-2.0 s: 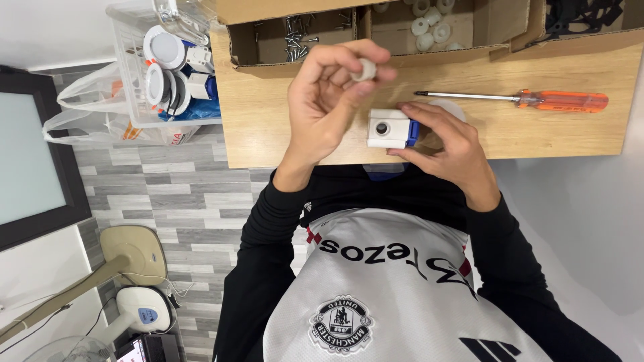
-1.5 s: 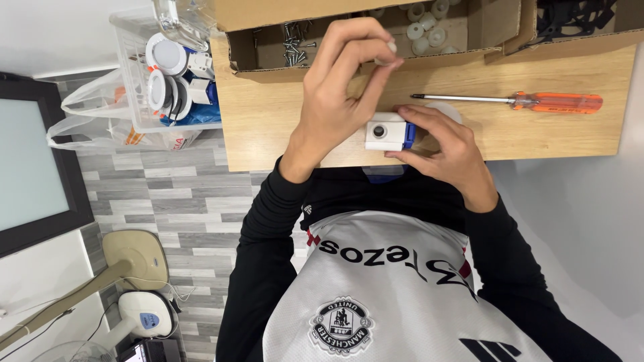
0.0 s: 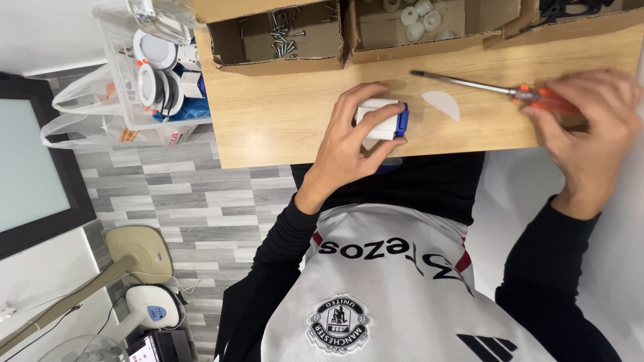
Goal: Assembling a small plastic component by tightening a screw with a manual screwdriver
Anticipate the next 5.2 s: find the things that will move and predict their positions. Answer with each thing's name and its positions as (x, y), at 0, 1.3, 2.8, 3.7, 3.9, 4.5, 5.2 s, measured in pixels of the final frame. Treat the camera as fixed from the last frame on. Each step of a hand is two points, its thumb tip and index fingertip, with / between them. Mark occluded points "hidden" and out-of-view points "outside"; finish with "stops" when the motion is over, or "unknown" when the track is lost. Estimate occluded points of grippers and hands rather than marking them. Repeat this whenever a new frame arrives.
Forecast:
orange-handled screwdriver: (515, 93) (509, 143) (501, 146) (504, 140) (501, 142) stops
right hand: (521, 102)/(549, 87) (559, 157)/(562, 138) (543, 148)/(547, 136) (530, 155)/(551, 137) (546, 138)/(541, 132) (553, 141)/(540, 133) (540, 153)/(547, 139)

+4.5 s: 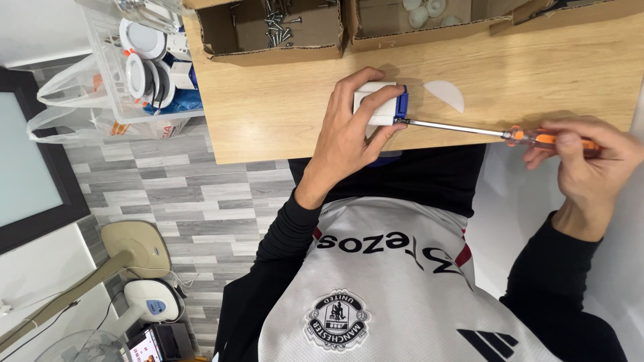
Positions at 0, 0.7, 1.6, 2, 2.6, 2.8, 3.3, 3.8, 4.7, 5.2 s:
orange-handled screwdriver: (508, 135) (510, 137) (515, 133) (514, 137) (514, 136) (514, 134) (516, 133) (519, 134) (538, 133) (551, 124)
small metal screw: (396, 121) (397, 121) (397, 119) (397, 119) (399, 120) (399, 119) (400, 119) (400, 119) (320, 37) hidden
left hand: (405, 121)/(399, 87) (405, 121)/(399, 87) (405, 120)/(397, 84) (402, 119)/(396, 82) (395, 120)/(392, 81) (394, 120)/(393, 80) (396, 120)/(393, 81) (398, 119)/(394, 81) (317, 49)/(308, 43) (406, 134)/(391, 82)
right hand: (561, 132)/(547, 124) (547, 144)/(555, 129) (548, 143)/(563, 128) (552, 145)/(567, 132) (546, 149)/(568, 137) (554, 148)/(560, 125) (547, 146)/(565, 126) (549, 150)/(569, 142) (574, 154)/(596, 146) (614, 146)/(618, 129)

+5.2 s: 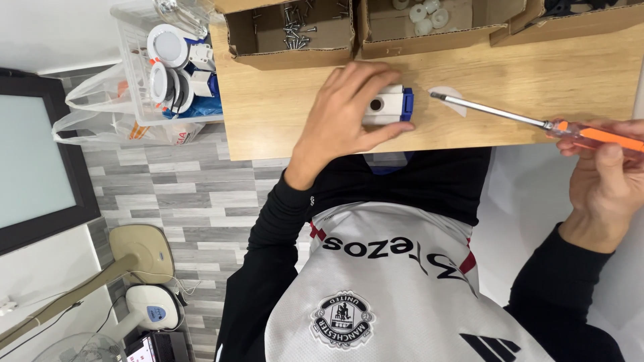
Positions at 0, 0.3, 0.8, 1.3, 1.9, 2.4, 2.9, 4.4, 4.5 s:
orange-handled screwdriver: (549, 126) (546, 134) (521, 132) (513, 130) (510, 132) (506, 133) (507, 131) (506, 137) (509, 138)
left hand: (409, 127)/(396, 78) (413, 128)/(402, 89) (402, 121)/(401, 96) (400, 119)/(403, 96) (403, 122)/(404, 97) (404, 122)/(405, 96) (404, 122)/(405, 96) (401, 120)/(413, 89) (400, 119)/(412, 89)
right hand: (611, 145)/(614, 130) (615, 146)/(614, 130) (586, 141)/(591, 131) (575, 137)/(582, 128) (551, 144)/(564, 129) (562, 131)/(544, 128) (538, 141)/(551, 123) (542, 145)/(550, 131) (535, 151)/(554, 138)

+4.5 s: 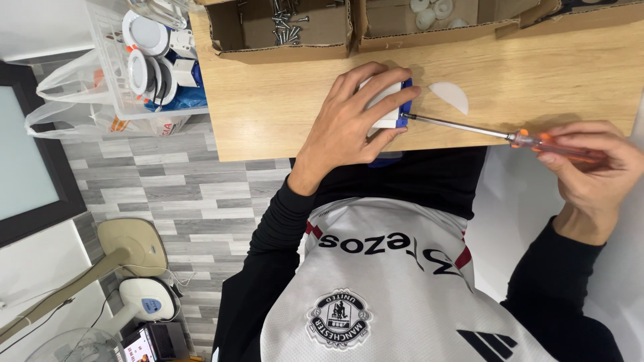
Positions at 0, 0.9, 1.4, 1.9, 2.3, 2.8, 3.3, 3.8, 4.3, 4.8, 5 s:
orange-handled screwdriver: (512, 138) (512, 137) (514, 135) (517, 130) (519, 131) (524, 128) (549, 127) (547, 121) (548, 125) (532, 134) (524, 135)
left hand: (402, 123)/(416, 91) (403, 118)/(414, 89) (401, 116)/(413, 90) (398, 114)/(415, 89) (398, 112)/(415, 89) (403, 110)/(416, 90) (405, 109)/(404, 98) (332, 65)/(318, 65) (417, 126)/(403, 83) (414, 126)/(403, 105) (414, 127)/(402, 113)
right hand: (539, 152)/(559, 138) (561, 141)/(555, 129) (558, 143)/(559, 124) (551, 141)/(563, 122) (549, 148)/(569, 135) (555, 147)/(570, 134) (601, 146)/(615, 132) (600, 142)/(615, 129) (613, 136)/(620, 127) (596, 144)/(608, 134) (586, 145)/(600, 134)

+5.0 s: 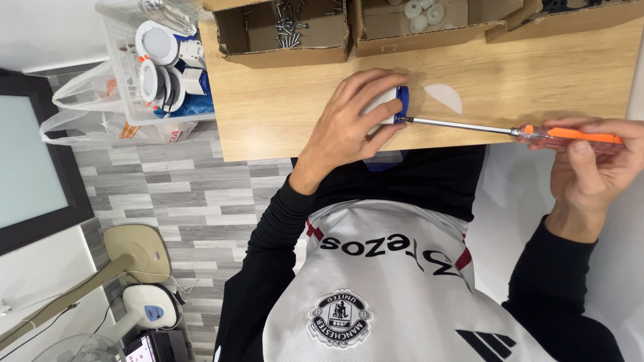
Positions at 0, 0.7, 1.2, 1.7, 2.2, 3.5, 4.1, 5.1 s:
orange-handled screwdriver: (517, 132) (509, 134) (506, 134) (505, 136) (505, 138) (505, 135) stops
left hand: (409, 122)/(397, 108) (403, 120)/(403, 109) (402, 120)/(406, 109) (402, 121)/(406, 109) (401, 120)/(407, 109) (398, 122)/(404, 111) (392, 123)/(405, 112) (391, 120)/(402, 114)
right hand: (577, 139)/(590, 128) (567, 132)/(560, 129) (531, 152)/(553, 142) (541, 146)/(555, 128) (557, 130)/(549, 126) (556, 126)/(546, 119) (531, 147)/(550, 124) (538, 144)/(560, 128)

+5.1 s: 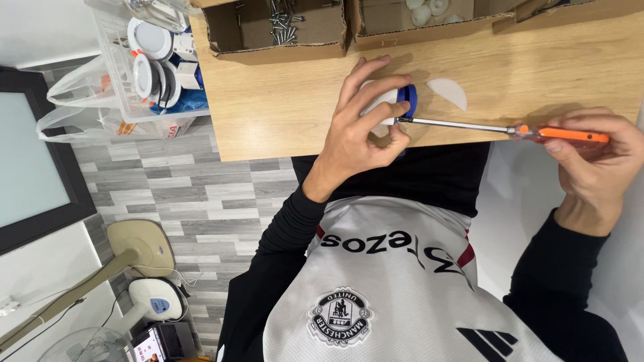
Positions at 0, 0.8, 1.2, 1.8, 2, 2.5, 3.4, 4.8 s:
orange-handled screwdriver: (513, 130) (514, 129) (515, 131) (515, 128) (516, 127) (516, 131) (535, 134) (535, 134)
left hand: (391, 120)/(402, 115) (395, 120)/(404, 115) (395, 120)/(405, 114) (396, 119)/(405, 113) (397, 119)/(405, 113) (397, 119)/(406, 113) (405, 117)/(402, 109) (410, 129)/(397, 102)
right hand: (545, 142)/(568, 125) (550, 135)/(565, 116) (555, 144)/(574, 123) (556, 139)/(575, 123) (549, 143)/(573, 120) (548, 146)/(564, 134) (573, 156)/(592, 147) (600, 143)/(606, 130)

